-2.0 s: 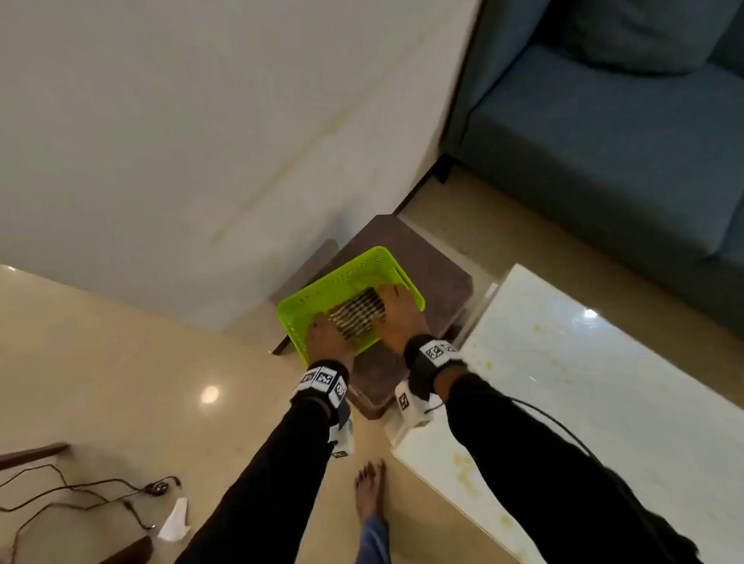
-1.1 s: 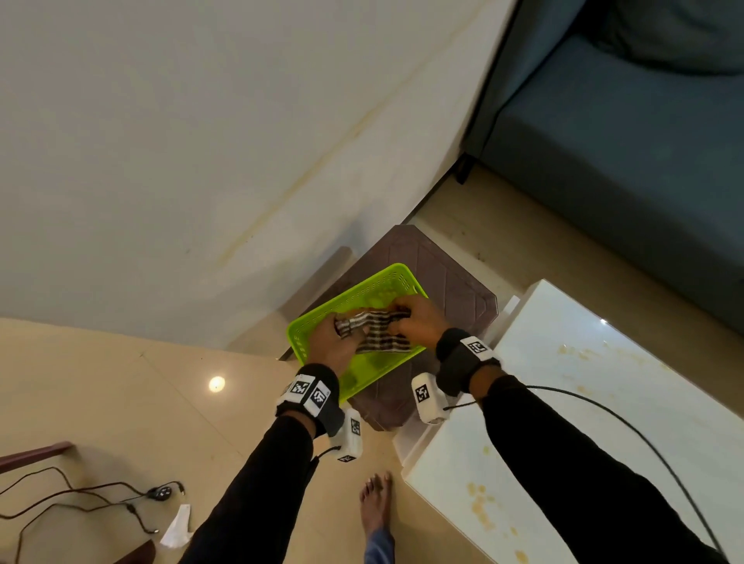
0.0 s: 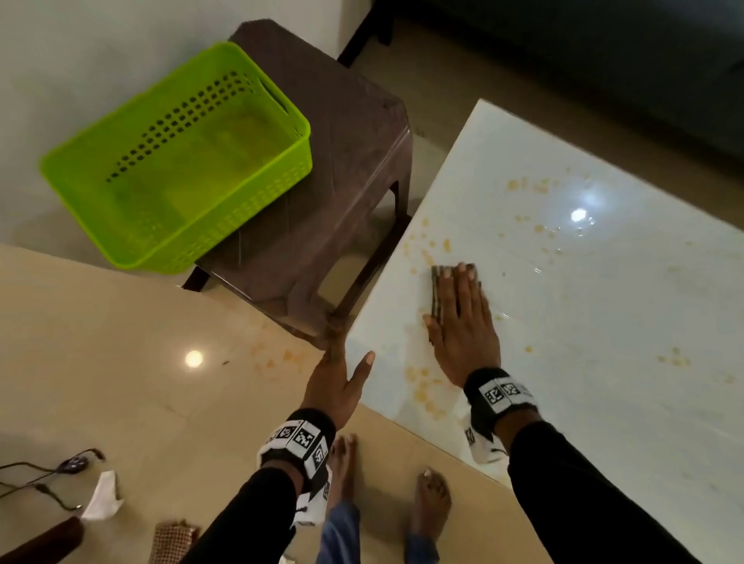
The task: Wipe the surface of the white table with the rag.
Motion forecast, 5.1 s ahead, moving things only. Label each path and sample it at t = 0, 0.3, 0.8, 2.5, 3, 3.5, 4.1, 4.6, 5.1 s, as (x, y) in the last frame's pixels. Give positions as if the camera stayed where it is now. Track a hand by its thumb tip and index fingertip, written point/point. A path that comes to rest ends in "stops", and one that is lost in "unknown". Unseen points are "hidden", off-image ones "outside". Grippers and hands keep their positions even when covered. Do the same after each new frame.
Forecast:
brown checkered rag: (451, 294) (381, 315) (422, 245) (421, 268) (421, 238) (386, 367) (428, 349) (461, 371) (459, 331)
left hand: (370, 350)/(348, 323) (343, 327)/(353, 339) (313, 318)/(347, 326) (321, 312)/(348, 328) (362, 317)/(361, 313) (356, 325)/(356, 322) (357, 321)/(358, 315) (418, 355)/(403, 274) (385, 370)/(388, 255)
right hand: (431, 313)/(451, 273) (356, 341)/(380, 297) (403, 255)/(429, 229) (405, 270)/(434, 241) (399, 245)/(428, 219) (371, 390)/(392, 349) (414, 361)/(435, 326) (445, 371)/(477, 348) (441, 337)/(470, 313)

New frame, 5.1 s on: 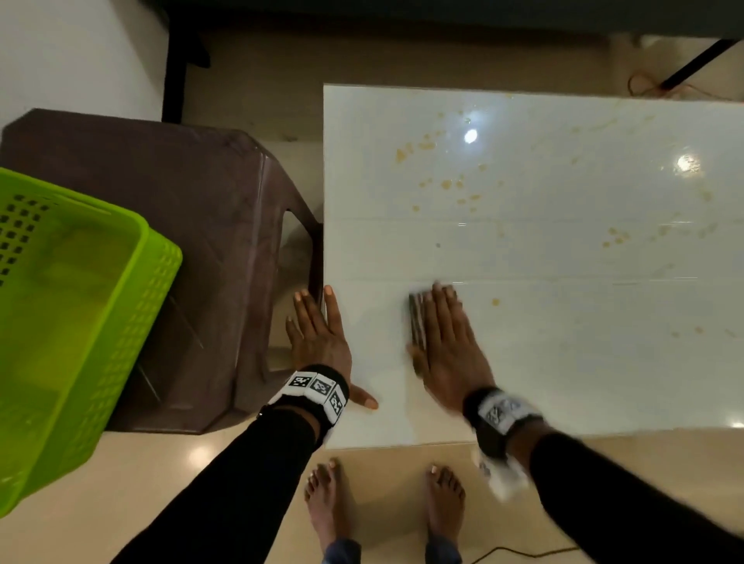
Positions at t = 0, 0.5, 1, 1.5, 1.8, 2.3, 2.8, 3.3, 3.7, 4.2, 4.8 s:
brown checkered rag: (427, 322) (390, 273) (340, 250) (408, 298) (441, 319) (476, 301) (462, 331) (534, 406) (505, 254) (482, 229) (446, 275)
left hand: (379, 401)/(319, 289) (380, 401)/(318, 291) (379, 403)/(319, 292) (379, 405)/(323, 290) (387, 401)/(329, 284) (362, 348)/(358, 278) (361, 350)/(360, 280) (362, 352)/(362, 278) (359, 343)/(360, 277) (359, 341)/(360, 276) (362, 322)/(362, 274)
right hand: (413, 338)/(427, 298) (378, 290)/(391, 247) (332, 268)/(337, 227) (400, 312)/(403, 271) (430, 335)/(444, 294) (462, 317)/(477, 277) (447, 342)/(474, 305) (516, 419)/(542, 379) (490, 270)/(511, 233) (469, 246)/(488, 212) (434, 294)/(450, 254)

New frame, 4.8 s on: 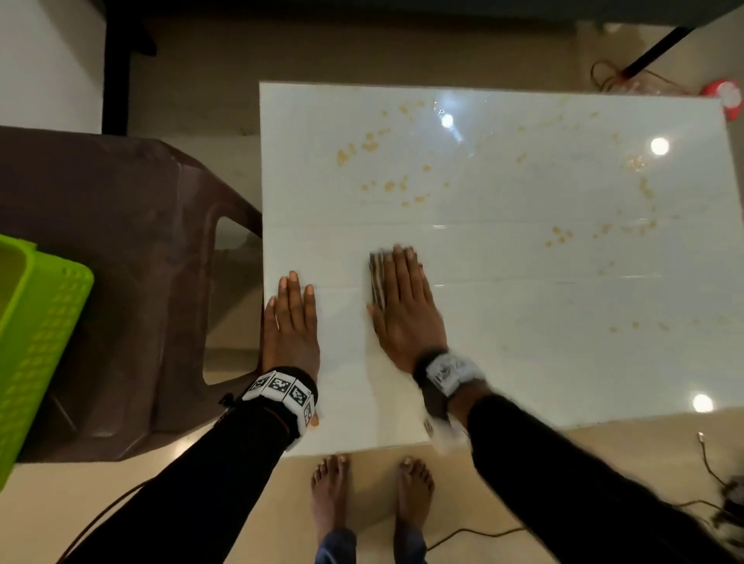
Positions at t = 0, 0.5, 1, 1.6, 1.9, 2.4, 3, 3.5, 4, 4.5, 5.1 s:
brown checkered rag: (387, 281) (434, 236) (471, 257) (493, 246) (505, 342) (517, 309) (473, 357) (485, 370) (509, 343) (536, 294) (559, 350)
left hand: (306, 331)/(301, 284) (311, 360)/(293, 287) (307, 362)/(300, 289) (411, 386)/(377, 266) (388, 340)/(374, 261) (390, 346)/(378, 263) (384, 338)/(377, 260) (419, 388)/(379, 261) (426, 387)/(382, 260) (416, 379)/(381, 260) (434, 389)/(383, 262)
right hand: (376, 301)/(391, 260) (421, 249)/(444, 217) (454, 268)/(473, 238) (477, 258)/(495, 227) (491, 356)/(510, 315) (502, 322)/(526, 285) (460, 377)/(476, 335) (473, 386)/(491, 344) (495, 359)/(516, 323) (522, 311)/(541, 278) (550, 364)/(568, 327)

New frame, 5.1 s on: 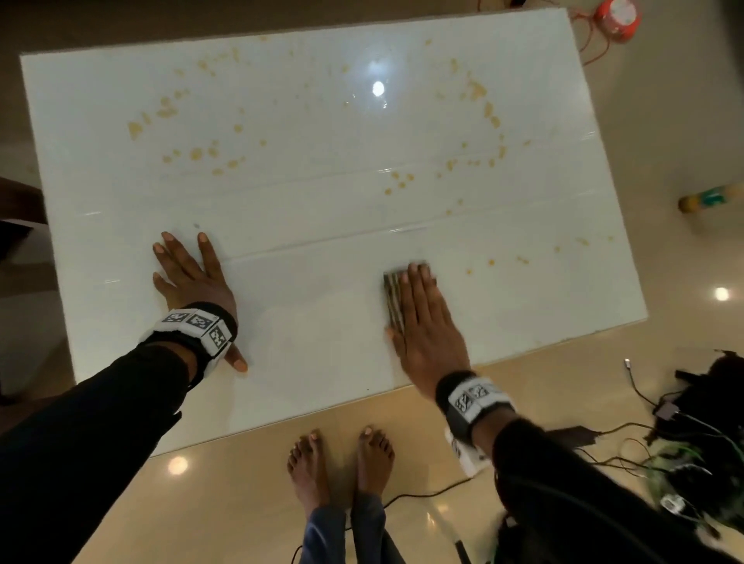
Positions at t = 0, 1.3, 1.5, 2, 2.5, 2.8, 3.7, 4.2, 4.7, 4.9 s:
brown checkered rag: (405, 301) (397, 268) (400, 161) (416, 169) (424, 228) (425, 315) (465, 254) (470, 215) (444, 155) (465, 236)
left hand: (262, 366)/(182, 238) (343, 319)/(244, 212) stops
right hand: (395, 318)/(412, 276) (384, 290)/(398, 240) (387, 182)/(405, 138) (403, 190)/(420, 152) (409, 249)/(424, 204) (414, 337)/(429, 290) (451, 274)/(471, 234) (458, 238)/(476, 197) (434, 176)/(446, 139) (453, 253)/(466, 210)

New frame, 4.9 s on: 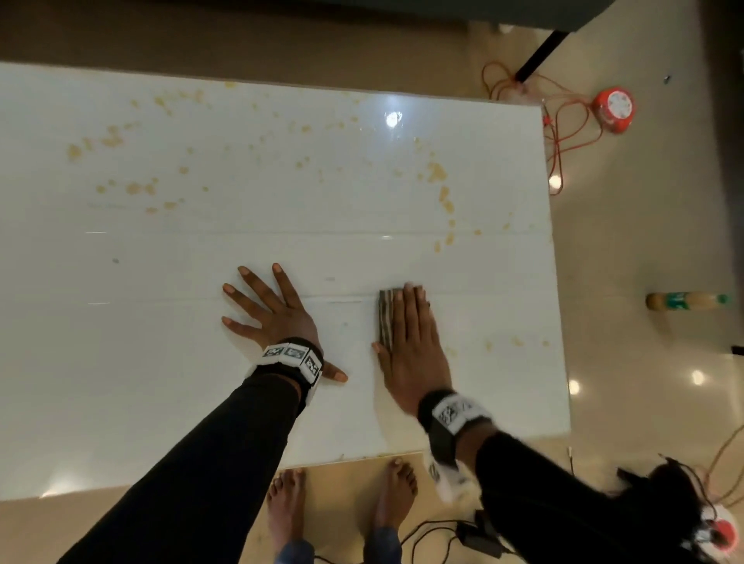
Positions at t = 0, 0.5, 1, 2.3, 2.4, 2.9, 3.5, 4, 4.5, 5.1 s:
brown checkered rag: (395, 320) (414, 331) (427, 337) (452, 368) (460, 325) (457, 273) (456, 252) (474, 245) (473, 326) (496, 348)
left hand: (362, 370)/(260, 270) (360, 373)/(261, 269) (360, 377)/(264, 268) (400, 370)/(333, 253) (414, 362)/(335, 250) unknown
right hand: (380, 335)/(402, 293) (396, 345)/(421, 305) (411, 352)/(434, 312) (434, 382)/(460, 346) (445, 342)/(472, 307) (443, 289)/(468, 254) (442, 268)/(465, 232) (462, 259)/(483, 227) (458, 342)/(481, 306) (483, 362)/(507, 328)

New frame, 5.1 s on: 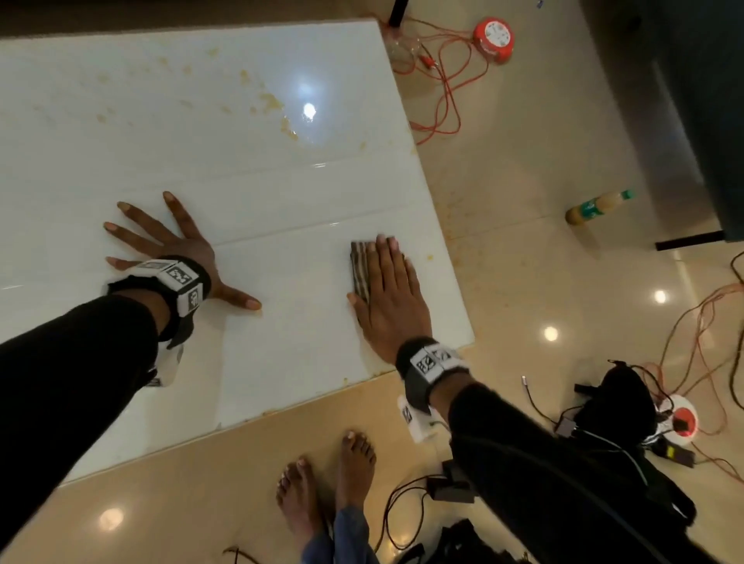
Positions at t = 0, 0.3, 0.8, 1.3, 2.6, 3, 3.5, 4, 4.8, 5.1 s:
brown checkered rag: (371, 271) (386, 300) (392, 284) (420, 293) (436, 312) (395, 184) (332, 200) (367, 140) (365, 88) (354, 43)
left hand: (268, 310)/(168, 196) (304, 281)/(203, 180) unknown
right hand: (358, 288)/(380, 248) (372, 318)/(387, 277) (379, 302)/(395, 259) (400, 312)/(416, 270) (417, 329)/(444, 291) (381, 203)/(398, 169) (318, 228)/(327, 179) (357, 156)/(365, 125) (350, 108)/(367, 80) (341, 61)/(358, 33)

